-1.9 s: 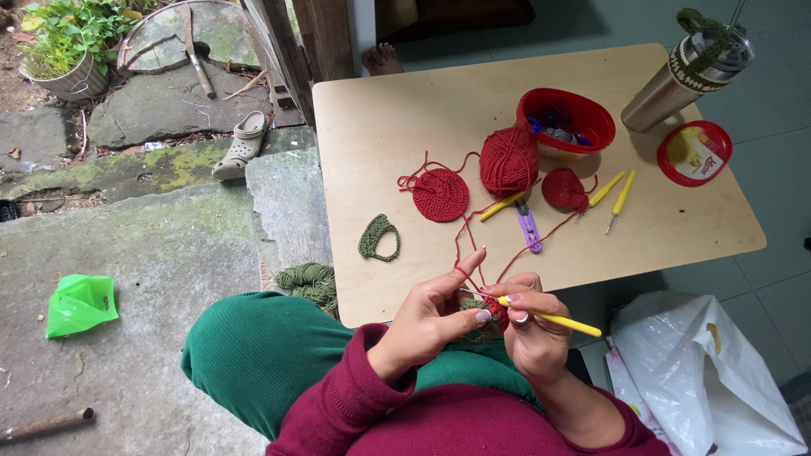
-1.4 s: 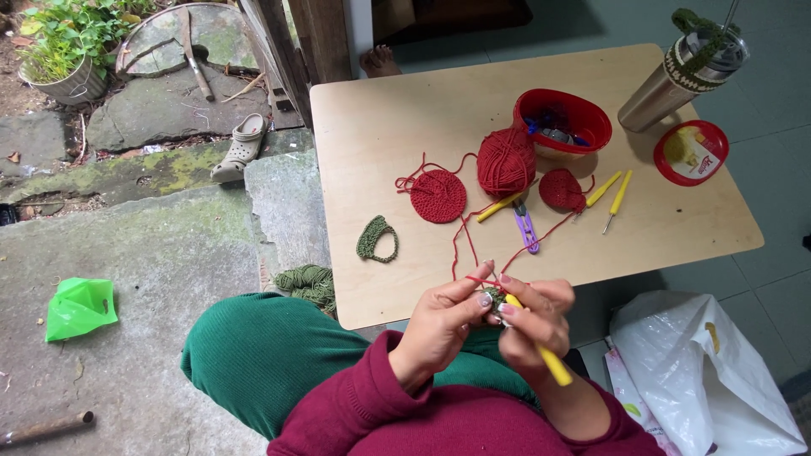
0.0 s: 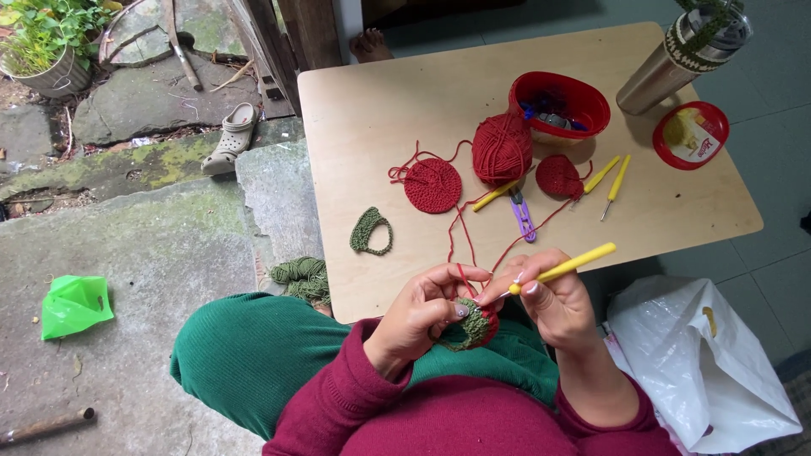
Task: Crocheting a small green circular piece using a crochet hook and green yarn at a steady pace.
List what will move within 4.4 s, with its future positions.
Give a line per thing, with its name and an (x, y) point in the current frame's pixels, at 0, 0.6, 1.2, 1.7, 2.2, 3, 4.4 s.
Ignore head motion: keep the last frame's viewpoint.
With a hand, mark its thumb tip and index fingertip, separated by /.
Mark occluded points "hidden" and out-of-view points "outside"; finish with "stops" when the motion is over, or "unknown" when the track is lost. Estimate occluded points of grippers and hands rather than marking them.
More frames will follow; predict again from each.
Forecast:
yellow-handled crochet hook: (554, 272) (553, 305) (517, 348) (552, 330) (545, 284) (533, 289) (540, 325)
green crochet piece with red edging: (471, 326) (474, 306) (470, 321) (471, 313) (501, 319) (473, 310) (479, 325)
left hand: (464, 316)/(485, 275) (473, 309)/(473, 255) (467, 316)/(479, 253) (462, 301)/(471, 248) (477, 316)/(484, 257) (480, 315)/(468, 247) (487, 325)/(480, 280)
right hand: (532, 284)/(523, 285) (512, 308)/(513, 298) (495, 327)/(491, 333) (519, 307)/(509, 321) (535, 289)/(525, 288) (532, 298)/(519, 297) (519, 343)/(501, 327)

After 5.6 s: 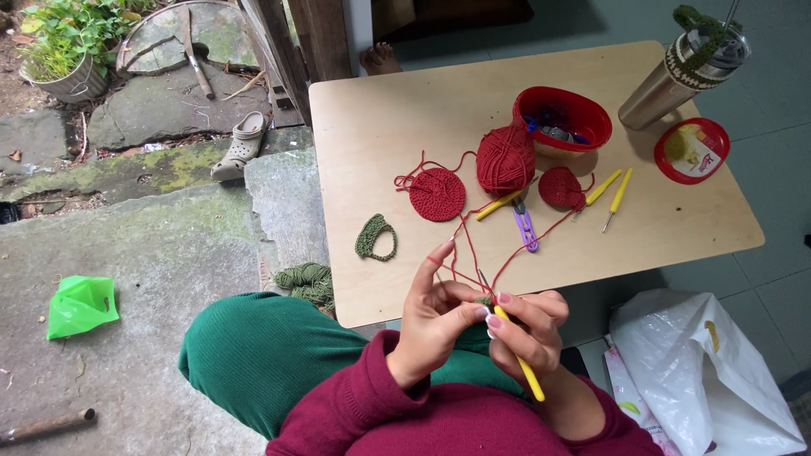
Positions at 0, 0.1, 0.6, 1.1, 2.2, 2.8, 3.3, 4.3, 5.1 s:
yellow-handled crochet hook: (513, 342) (528, 340) (555, 305) (564, 309) (569, 318) (567, 302) (559, 292) (530, 310) (542, 279)
green crochet piece with red edging: (488, 308) (489, 313) (477, 323) (466, 331) (464, 338) (477, 341) (479, 336) (490, 325) (506, 323)
left hand: (483, 309)/(451, 245) (485, 318)/(465, 251) (474, 309)/(460, 242) (465, 305)/(462, 246) (466, 308)/(468, 255) (476, 318)/(473, 255) (479, 319)/(472, 254) (494, 322)/(459, 238) (467, 327)/(462, 309)
right hand: (500, 318)/(493, 321) (505, 328)/(503, 329) (540, 308)/(532, 307) (541, 314)/(529, 315) (541, 318)/(530, 330) (554, 306)/(542, 313) (554, 298)/(539, 300) (505, 312)/(499, 310) (528, 284)/(519, 281)

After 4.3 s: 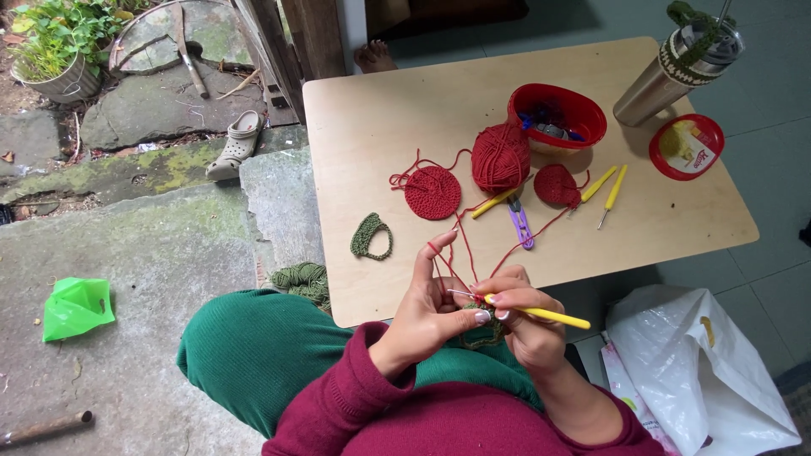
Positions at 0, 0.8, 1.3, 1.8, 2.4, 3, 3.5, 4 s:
yellow-handled crochet hook: (523, 308) (536, 276) (529, 313) (527, 279) (533, 272) (547, 304) (505, 347) (525, 339)
green crochet piece with red edging: (484, 323) (500, 321) (478, 301) (481, 307) (473, 334) (467, 327) (481, 300) (470, 321)
left hand: (488, 319)/(453, 236) (462, 325)/(456, 307) (475, 290)/(473, 256) (484, 297)/(480, 259) (473, 309)/(484, 278) (465, 309)/(477, 280) (476, 306)/(471, 259) (463, 320)/(474, 274)
right hand: (499, 310)/(492, 308) (522, 282)/(513, 278) (497, 294)/(485, 293) (516, 284)/(506, 282) (527, 278)/(513, 278) (514, 310)/(507, 305) (487, 317)/(483, 318) (492, 338)/(482, 323)

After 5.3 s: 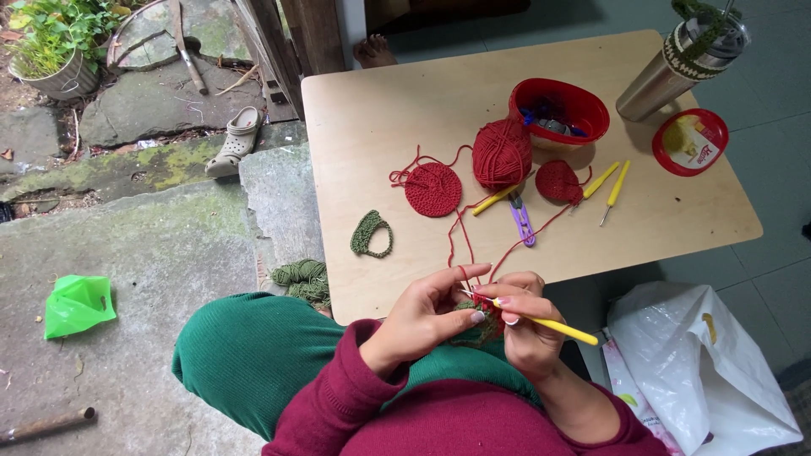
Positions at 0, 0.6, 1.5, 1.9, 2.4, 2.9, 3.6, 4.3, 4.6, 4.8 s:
yellow-handled crochet hook: (531, 317) (537, 296) (557, 312) (558, 311) (564, 308) (564, 331) (560, 324) (545, 278) (540, 285) (544, 294)
green crochet piece with red edging: (476, 318) (484, 318) (468, 325) (469, 332) (469, 333) (467, 333) (465, 331) (479, 326) (479, 304) (483, 315)
left hand: (481, 321)/(484, 268) (484, 304)/(483, 256) (472, 310)/(473, 261) (472, 318)/(477, 267) (474, 322)/(478, 272) (471, 319)/(475, 269) (469, 318)/(473, 269) (481, 320)/(484, 273) (486, 307)/(483, 259) (487, 311)/(482, 265)
right hand: (512, 322)/(499, 310) (524, 302)/(514, 302) (531, 315)/(521, 318) (536, 315)/(526, 318) (543, 312)/(528, 312) (534, 336)/(522, 336) (533, 323)/(520, 324) (538, 281)/(527, 281) (528, 285)/(519, 282) (527, 294)/(519, 292)

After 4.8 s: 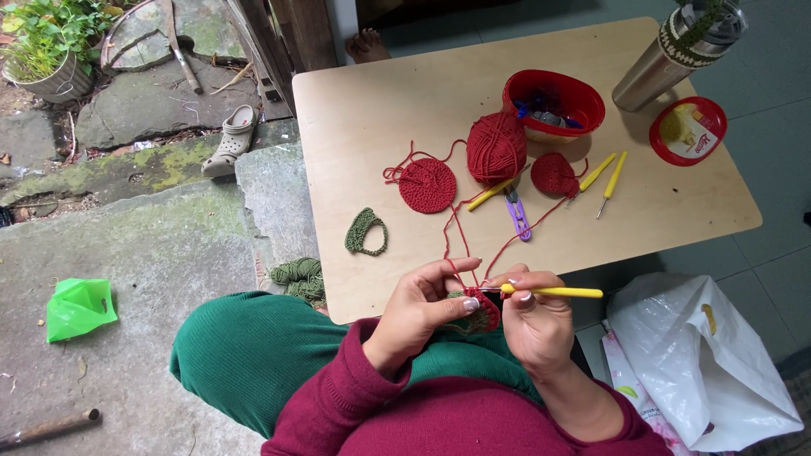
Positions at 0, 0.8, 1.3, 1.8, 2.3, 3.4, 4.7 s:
yellow-handled crochet hook: (537, 291) (538, 284) (554, 290) (557, 296) (559, 299) (550, 316) (529, 324)
green crochet piece with red edging: (476, 313) (482, 308) (473, 311) (469, 310) (463, 311) (493, 326) (477, 327)
left hand: (481, 308)/(475, 262) (485, 307)/(476, 264) (489, 318)/(485, 285) (483, 315)/(471, 305) (479, 315)/(467, 284) (482, 312)/(482, 298) (496, 322)/(493, 307)
right hand: (521, 291)/(513, 290) (521, 286)/(516, 283) (536, 294)/(531, 298) (540, 304)/(537, 302) (542, 308)/(539, 306) (522, 318)/(518, 315) (497, 322)/(498, 318)

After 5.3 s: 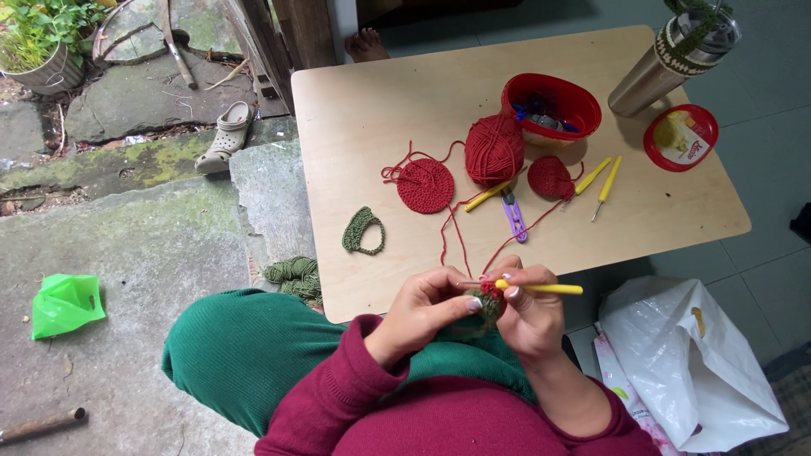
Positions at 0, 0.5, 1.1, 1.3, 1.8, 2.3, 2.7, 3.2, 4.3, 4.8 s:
yellow-handled crochet hook: (526, 286) (525, 283) (527, 302) (533, 306) (541, 305) (543, 293) (551, 298) (545, 306) (547, 313) (543, 294)
green crochet piece with red edging: (483, 308) (482, 304) (475, 317) (473, 322) (461, 329) (458, 331) (470, 302) (464, 325) (446, 351) (452, 341)
left hand: (481, 305)/(478, 290) (476, 306)/(476, 250) (482, 304)/(473, 240) (479, 312)/(467, 243) (465, 316)/(460, 243) (466, 318)/(465, 248) (485, 319)/(464, 241) (477, 316)/(463, 245) (464, 331)/(486, 269) (473, 331)/(486, 273)
right hand: (509, 290)/(504, 288) (507, 285)/(504, 281) (506, 305)/(506, 298) (519, 312)/(515, 307) (526, 311)/(522, 310) (530, 291)/(523, 292) (530, 296)/(524, 292) (524, 307)/(522, 302) (521, 323)/(513, 320) (519, 298)/(511, 296)

